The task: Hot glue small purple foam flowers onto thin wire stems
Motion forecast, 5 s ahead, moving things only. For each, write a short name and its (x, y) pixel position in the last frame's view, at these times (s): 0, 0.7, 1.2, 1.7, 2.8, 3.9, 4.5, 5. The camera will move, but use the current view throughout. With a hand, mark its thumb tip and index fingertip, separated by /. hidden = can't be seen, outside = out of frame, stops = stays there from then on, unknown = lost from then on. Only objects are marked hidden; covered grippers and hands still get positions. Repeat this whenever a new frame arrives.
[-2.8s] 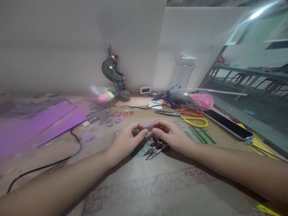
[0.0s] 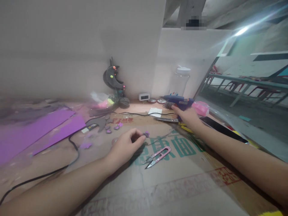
small purple foam flower: (147, 134) (144, 132) (144, 132) (144, 132) (144, 133) (142, 130) (144, 132) (145, 133)
blue hot glue gun: (178, 101) (171, 135) (170, 136) (170, 136) (170, 135) (169, 136) (165, 104) (165, 106)
left hand: (146, 136)/(142, 141) (143, 134)/(141, 138) (142, 135)/(140, 138) (143, 136)/(141, 139) (143, 136)/(141, 139) (141, 132)/(138, 136) (143, 134)/(140, 138) (143, 134)/(140, 139)
right hand: (171, 107)/(172, 107) (164, 140)/(167, 139) (163, 141)/(170, 142) (162, 141)/(170, 143) (162, 138)/(170, 140) (162, 140)/(169, 142) (162, 108)/(163, 109) (162, 110)/(166, 111)

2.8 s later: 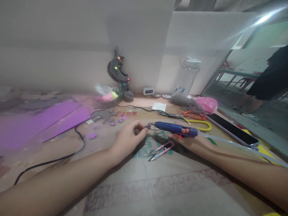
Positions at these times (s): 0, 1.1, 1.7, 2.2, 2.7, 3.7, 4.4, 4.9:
blue hot glue gun: (176, 130) (175, 131) (171, 98) (171, 101) stops
right hand: (167, 133)/(174, 135) (167, 135)/(174, 137) (167, 103)/(168, 103) (167, 105)/(171, 106) (169, 105)/(172, 104) (156, 133)/(153, 125) (154, 135)/(156, 126) (157, 130)/(155, 127)

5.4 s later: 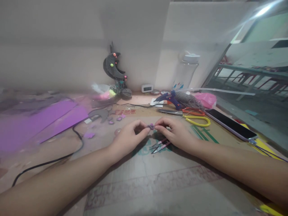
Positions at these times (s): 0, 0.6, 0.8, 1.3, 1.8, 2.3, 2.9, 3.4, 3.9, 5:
left hand: (150, 128)/(147, 132) (151, 126)/(149, 132) (150, 126)/(148, 132) (151, 127)/(148, 133) (151, 126)/(149, 132) (152, 128)/(150, 133) (153, 130)/(153, 127) (152, 130)/(156, 128) (150, 129)/(156, 131) (152, 131)/(152, 135)
right hand: (156, 126)/(155, 129) (154, 127)/(154, 130) (155, 128)/(154, 123) (156, 127)/(156, 127) (156, 128)/(155, 131) (156, 125)/(156, 130) (154, 126)/(154, 131) (153, 127)/(152, 131) (153, 126)/(152, 129) (157, 124)/(156, 127)

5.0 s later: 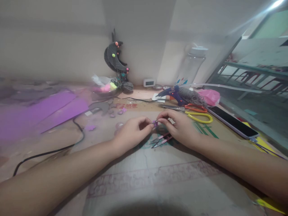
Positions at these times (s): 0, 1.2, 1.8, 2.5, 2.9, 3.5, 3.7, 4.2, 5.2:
right hand: (159, 118)/(158, 122) (154, 119)/(157, 122) (157, 119)/(157, 124) (158, 121)/(155, 122) (157, 122)/(154, 122) (156, 122)/(157, 125) (157, 120)/(157, 126) (156, 122)/(156, 124) (154, 125)/(154, 124)

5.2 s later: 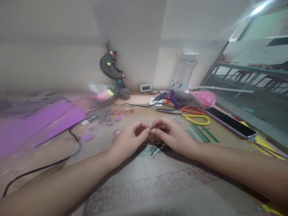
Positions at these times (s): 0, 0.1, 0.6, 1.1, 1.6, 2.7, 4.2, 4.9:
pink thread snips: (158, 149) (158, 149) (158, 149) (158, 149) (158, 149) (158, 149) (159, 131) (159, 131)
right hand: (151, 130)/(152, 130) (153, 128)/(152, 123) (164, 123)/(162, 124) (164, 120)/(166, 117) (159, 141)/(154, 135) (164, 131)/(164, 133) (160, 133)/(157, 129) (161, 134)/(159, 131)

